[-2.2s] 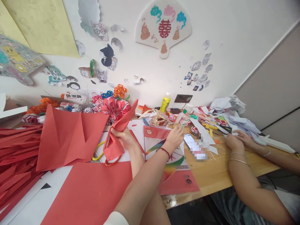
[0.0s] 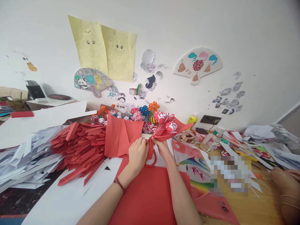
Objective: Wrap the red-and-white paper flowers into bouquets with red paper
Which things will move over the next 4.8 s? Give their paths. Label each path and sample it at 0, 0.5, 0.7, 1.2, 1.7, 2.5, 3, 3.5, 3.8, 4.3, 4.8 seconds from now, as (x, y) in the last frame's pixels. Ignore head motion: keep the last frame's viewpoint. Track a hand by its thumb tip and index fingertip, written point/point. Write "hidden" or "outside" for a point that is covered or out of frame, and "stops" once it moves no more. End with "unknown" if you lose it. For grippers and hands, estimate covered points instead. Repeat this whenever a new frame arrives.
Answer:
red-and-white paper flower bouquet in red paper: (164, 129) (166, 131) (167, 130) (166, 131) (166, 128) (169, 129) (173, 130) (171, 127) (170, 123) (163, 105) (161, 109)
left hand: (147, 143)/(147, 144) (144, 144)/(145, 144) (146, 144)/(147, 144) (145, 146)/(147, 147) (147, 141)/(150, 140) (155, 145)/(153, 148) (153, 145)/(153, 147) (151, 142)/(152, 142) (147, 137)/(150, 139) (146, 129)/(147, 129) (144, 130)/(144, 134)
right hand: (153, 138)/(155, 137) (152, 139)/(153, 139) (152, 140)/(154, 138) (151, 140)/(152, 138) (155, 138)/(158, 136) (159, 137)/(158, 139) (162, 135)/(161, 135) unknown

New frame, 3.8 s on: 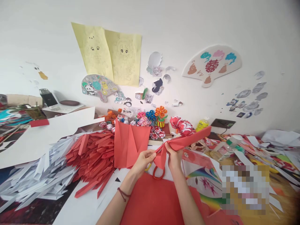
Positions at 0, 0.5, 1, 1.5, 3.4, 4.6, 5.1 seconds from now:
red-and-white paper flower bouquet in red paper: (180, 137) (173, 118) (169, 121) (166, 126) (156, 138) (152, 129) (157, 120)
left hand: (156, 154)/(158, 153) (155, 143)/(155, 143) (152, 143)/(153, 147) (154, 143)/(155, 140) (151, 148)/(151, 144) (152, 139)/(152, 141) (157, 134)/(160, 134)
right hand: (167, 143)/(169, 144) (165, 131)/(165, 137) (161, 133)/(159, 138) (160, 137)/(161, 140) (154, 147)/(157, 134) (158, 148)/(150, 148) (161, 145)/(155, 141)

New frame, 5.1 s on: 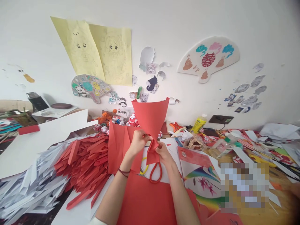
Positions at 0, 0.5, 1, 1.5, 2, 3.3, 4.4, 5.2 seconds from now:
red-and-white paper flower bouquet in red paper: (151, 122) (154, 122) (157, 116) (161, 119) (158, 120) (162, 120) (163, 117) (153, 114)
left hand: (151, 137)/(154, 137) (151, 134)/(152, 137) (148, 130)/(149, 131) (154, 133)/(151, 135) (155, 133)/(152, 134) (153, 130)/(152, 134) (156, 132)/(157, 123) (151, 128)/(152, 120)
right hand: (156, 149)/(150, 144) (158, 142)/(151, 136) (153, 129)/(153, 126) (155, 131)/(155, 132) (156, 133)/(154, 133) unknown

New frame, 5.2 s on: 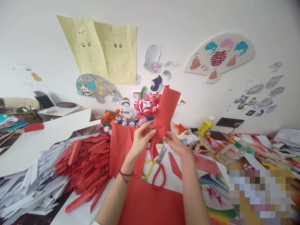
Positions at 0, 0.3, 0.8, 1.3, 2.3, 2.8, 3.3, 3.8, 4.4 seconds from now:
red-and-white paper flower bouquet in red paper: (158, 116) (157, 115) (155, 113) (154, 113) (154, 113) (152, 113) (153, 114) (153, 113) (155, 115)
left hand: (156, 130)/(156, 121) (154, 130)/(156, 122) (153, 129)/(153, 121) (152, 129)/(152, 121) (153, 130)/(151, 121) (151, 130)/(149, 123) (152, 131)/(151, 123) (152, 131)/(152, 123) (153, 135)/(153, 124)
right hand: (163, 136)/(156, 131) (159, 139)/(151, 132) (158, 139)/(150, 132) (156, 138)/(149, 131) (158, 137)/(150, 130) (157, 136)/(152, 130) (158, 140)/(150, 132) (156, 141)/(150, 132) (154, 143)/(151, 133)

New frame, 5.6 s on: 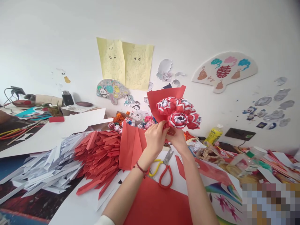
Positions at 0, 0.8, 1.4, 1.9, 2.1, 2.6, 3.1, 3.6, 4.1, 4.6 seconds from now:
red-and-white paper flower bouquet in red paper: (172, 114) (167, 113) (168, 112) (170, 111) (170, 111) (170, 111) (170, 110) (191, 112) (199, 116) (200, 119)
left hand: (167, 127)/(165, 125) (167, 127)/(166, 125) (165, 123)/(166, 122) (164, 123)/(166, 123) (165, 123)/(167, 123) (164, 123)/(166, 123) (166, 123)/(166, 120) (170, 135)/(167, 134) (173, 139)/(171, 137) (173, 140)/(170, 139)
right hand: (163, 133)/(162, 128) (163, 132)/(163, 128) (162, 131)/(163, 126) (161, 130)/(163, 125) (162, 129)/(164, 125) (161, 129)/(162, 126) (163, 129)/(163, 125) (175, 127)/(176, 127) (178, 128)/(180, 128) (176, 130)/(179, 128)

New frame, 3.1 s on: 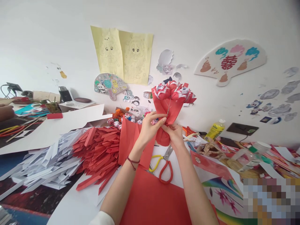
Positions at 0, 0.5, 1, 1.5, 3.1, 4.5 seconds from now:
red-and-white paper flower bouquet in red paper: (171, 104) (193, 106) (202, 111) (203, 113) (171, 108) (160, 104)
left hand: (166, 118)/(166, 115) (170, 131)/(167, 130) (173, 134)/(171, 133) (173, 135)/(170, 135) (167, 120)/(165, 124) (158, 116)/(163, 120)
right hand: (163, 125)/(163, 121) (176, 122)/(176, 122) (178, 123)/(181, 123) (177, 125)/(180, 123) (163, 126)/(164, 124) (171, 125)/(170, 125)

